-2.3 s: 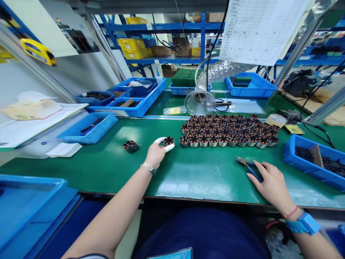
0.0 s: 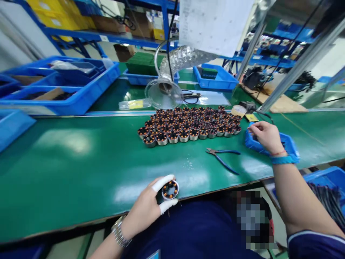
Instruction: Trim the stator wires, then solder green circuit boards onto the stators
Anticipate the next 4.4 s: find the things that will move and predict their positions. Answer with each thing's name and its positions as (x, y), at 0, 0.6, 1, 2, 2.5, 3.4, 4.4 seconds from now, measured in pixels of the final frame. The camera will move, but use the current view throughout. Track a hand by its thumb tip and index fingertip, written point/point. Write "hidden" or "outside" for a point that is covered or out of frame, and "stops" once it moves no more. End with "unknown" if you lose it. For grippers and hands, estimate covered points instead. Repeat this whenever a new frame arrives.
copper-wound stator: (169, 190) (170, 191) (170, 191) (170, 191) (170, 192) (167, 203) (166, 187)
left hand: (174, 200)/(173, 178) (176, 202)/(178, 176) (176, 201)/(178, 177) (176, 203)/(177, 178) (175, 202)/(172, 179) (172, 219)/(176, 192) (159, 194)/(160, 185)
right hand: (248, 129)/(246, 131) (178, 168)/(180, 171) (177, 169)/(179, 172) (178, 178)/(178, 181) (174, 179)/(174, 182) (180, 190)/(181, 196) (175, 199)/(169, 175)

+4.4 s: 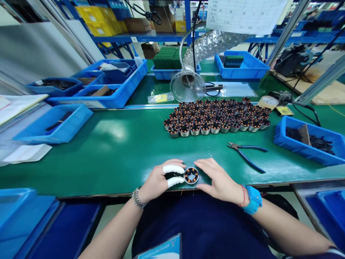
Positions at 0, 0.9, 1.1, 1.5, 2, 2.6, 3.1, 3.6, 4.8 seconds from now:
copper-wound stator: (191, 176) (196, 172) stops
blue-handled wire cutters: (243, 152) (243, 152) (243, 152) (243, 152) (243, 152) (240, 150) (218, 168) (209, 169) (210, 163)
left hand: (184, 181)/(185, 173) (187, 173)/(187, 173) (166, 154)/(166, 154) (188, 180)/(191, 175) (169, 158)/(169, 157) (192, 170)/(191, 169) (194, 169)/(193, 169) (195, 170)/(194, 170) (192, 162)/(191, 159)
right hand: (198, 188)/(194, 165) (192, 180)/(196, 170) (191, 179)/(198, 170) (193, 181)/(195, 165) (191, 179)/(198, 170) (244, 159)/(251, 145) (221, 175)/(219, 159) (214, 177)/(210, 162) (214, 172)/(212, 157)

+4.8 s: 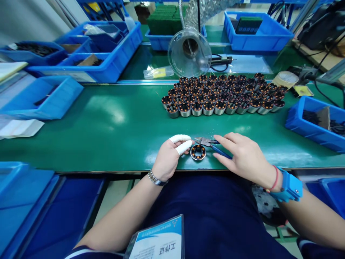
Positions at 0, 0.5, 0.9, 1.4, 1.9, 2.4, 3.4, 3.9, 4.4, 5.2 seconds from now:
copper-wound stator: (198, 152) (198, 152) (198, 152) (198, 152) (198, 152) (198, 152) (198, 154) (198, 154) (198, 153) (188, 146)
blue-handled wire cutters: (212, 145) (208, 145) (209, 145) (219, 143) (216, 143) (220, 139) (210, 151) (210, 151) (234, 153) (262, 138)
left hand: (193, 142)/(191, 140) (194, 143)/(192, 142) (194, 143)/(193, 142) (202, 142)/(201, 138) (202, 140)/(201, 139) (197, 138)/(197, 135) (195, 149)/(194, 149) (195, 149)/(195, 149) (202, 163)/(195, 145) (179, 150)/(192, 147)
right hand: (217, 154)/(215, 138) (213, 154)/(211, 138) (213, 155)/(211, 140) (222, 151)/(222, 136) (219, 153)/(218, 138) (223, 150)/(222, 136) (215, 161)/(213, 145) (215, 161)/(212, 147) (239, 158)/(235, 146) (263, 145)/(265, 133)

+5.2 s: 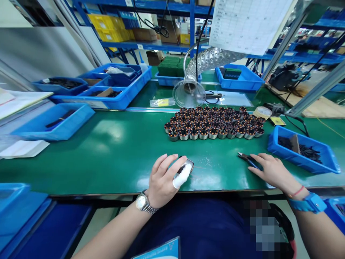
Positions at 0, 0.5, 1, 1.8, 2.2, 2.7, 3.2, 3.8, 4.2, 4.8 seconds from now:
copper-wound stator: (187, 167) (186, 168) (191, 173) (205, 177) (245, 146) (248, 140) stops
blue-handled wire cutters: (249, 160) (249, 161) (248, 160) (253, 165) (253, 165) (253, 165) (253, 161) (262, 161) stops
left hand: (178, 170)/(190, 168) (178, 171)/(191, 168) (195, 183)/(194, 168) (208, 186)/(206, 169) (190, 181)/(186, 155) (203, 181)/(199, 154) (225, 162)/(218, 145) (206, 146)/(210, 146) (196, 190)/(201, 194) (203, 193)/(212, 192)
right hand: (250, 166)/(251, 155) (249, 165)/(250, 156) (249, 165)/(250, 156) (209, 187)/(204, 181) (246, 152)/(244, 150) (252, 146)/(250, 139) (252, 167)/(255, 157) (210, 140)/(207, 148) (226, 145)/(217, 150) (207, 143)/(201, 152)

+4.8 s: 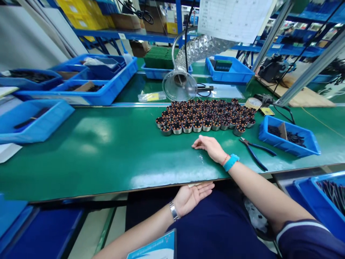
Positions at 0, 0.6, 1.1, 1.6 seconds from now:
left hand: (199, 183)/(209, 182) (200, 182)/(207, 180) (197, 181)/(205, 180) (242, 188)/(247, 194)
right hand: (201, 134)/(196, 144) (206, 154)/(199, 164) (167, 181)/(172, 189) outside

